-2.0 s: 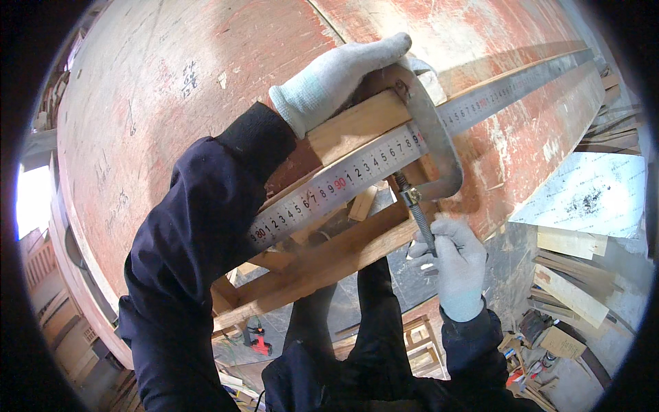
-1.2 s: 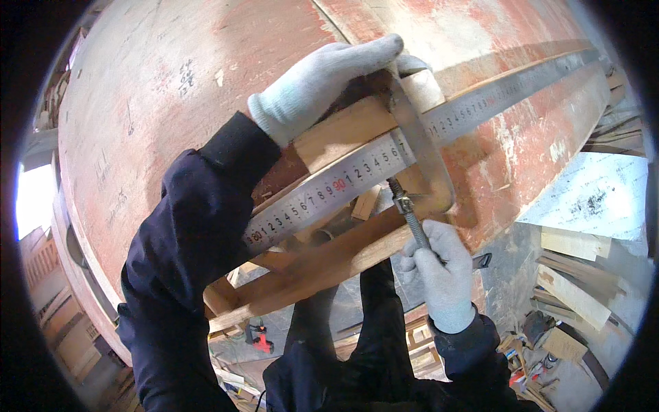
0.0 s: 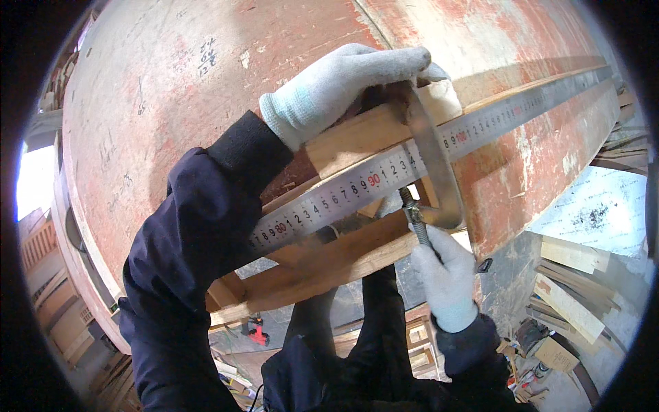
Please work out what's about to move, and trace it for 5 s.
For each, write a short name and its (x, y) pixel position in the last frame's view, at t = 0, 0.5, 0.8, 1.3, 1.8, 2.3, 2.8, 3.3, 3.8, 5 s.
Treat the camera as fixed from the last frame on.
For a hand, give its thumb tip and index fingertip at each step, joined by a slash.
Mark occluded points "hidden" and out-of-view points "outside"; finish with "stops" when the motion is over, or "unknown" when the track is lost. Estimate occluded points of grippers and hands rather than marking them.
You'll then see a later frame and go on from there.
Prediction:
metal C-clamp: (432, 154) (421, 158) (419, 159) (405, 157) (390, 174) (353, 188) (369, 179) (386, 166) (383, 166) (390, 173)
short wooden block: (379, 130) (370, 135) (369, 136) (371, 133) (383, 129) (390, 123) (382, 123) (379, 124) (382, 123) (386, 121)
left hand: (418, 54)/(440, 82) (407, 58)/(431, 84) (397, 54)/(408, 107) (359, 47)/(396, 93) (341, 85)/(366, 91) (309, 159)/(337, 75) (360, 122)/(362, 101) (370, 112)/(364, 100) (368, 118)/(363, 106) (366, 116)/(360, 105)
right hand: (419, 242)/(414, 235) (411, 239)/(409, 243) (411, 247)/(407, 249) (414, 244)/(408, 241) (412, 254)/(414, 228) (413, 264)/(421, 230) (422, 261)/(423, 232) (436, 257)/(423, 250) (437, 251)/(412, 261) (441, 249)/(409, 280)

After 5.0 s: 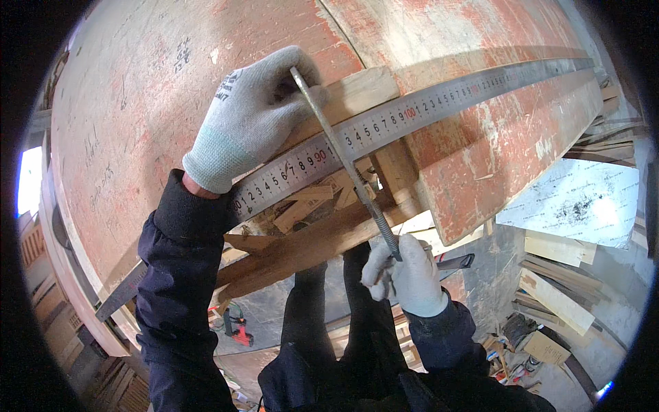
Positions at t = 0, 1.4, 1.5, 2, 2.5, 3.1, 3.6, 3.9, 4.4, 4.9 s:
metal C-clamp: (338, 149) (356, 143) stops
short wooden block: (338, 103) (321, 112) stops
left hand: (318, 100)/(314, 90) (221, 136)/(226, 95) (203, 222)/(200, 190) (345, 316)/(349, 308) (329, 306)/(334, 299) (327, 312)/(332, 304) (285, 240)/(279, 239) (289, 238)/(283, 230) (288, 242)/(283, 231) (287, 245)/(282, 234)
right hand: (405, 233)/(373, 264) (396, 275)/(378, 282) (395, 285)/(379, 287) (399, 272)/(383, 277) (395, 265)/(382, 272) (510, 25)/(469, 23) outside/(351, 20) (352, 1)/(358, 30) outside/(340, 34) (362, 12)/(370, 21)

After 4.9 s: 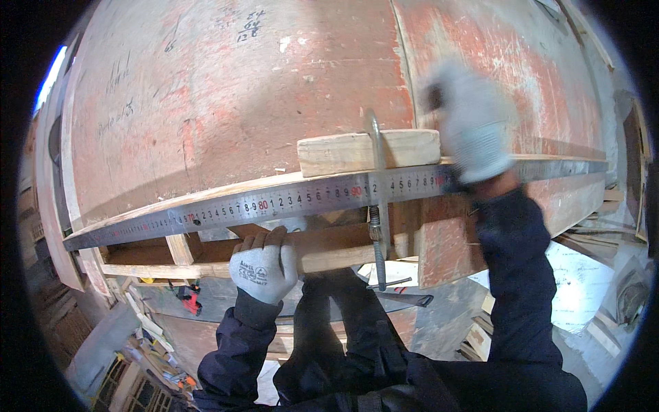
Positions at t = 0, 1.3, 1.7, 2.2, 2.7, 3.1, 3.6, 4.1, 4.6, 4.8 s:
claw hammer with wooden handle: hidden (289, 320) (289, 320) (297, 315) (281, 313) (241, 366) (308, 341) (521, 252) (489, 241) (493, 236)
left hand: (283, 244)/(281, 233) (284, 285)/(279, 278) (293, 322)/(300, 322) (305, 313)/(310, 317) (292, 314)/(292, 315) (271, 359)/(268, 355) (219, 396)/(200, 385) (311, 198)/(294, 166) (303, 203)/(295, 167) (303, 202)/(295, 166)
right hand: (439, 74)/(440, 83) (451, 136)/(438, 77) (250, 235)/(250, 208) unknown

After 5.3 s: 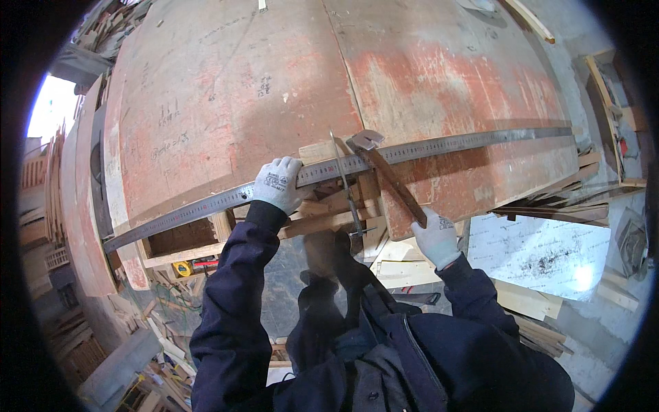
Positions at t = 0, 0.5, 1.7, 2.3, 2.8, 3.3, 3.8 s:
claw hammer with wooden handle: (396, 185) (404, 188) (419, 278) hidden hidden hidden hidden
left hand: (309, 186)/(299, 166) (310, 184)/(298, 168) (315, 297)/(306, 285) (308, 359)/(310, 356) (339, 357)/(341, 355) (292, 346)/(293, 340) (212, 249)/(199, 229)
right hand: (415, 222)/(419, 217) (419, 225)/(423, 221) (427, 297)/(436, 294) (306, 229)/(299, 210) (298, 132)/(295, 106) (287, 211)/(285, 186) (316, 209)/(310, 193)

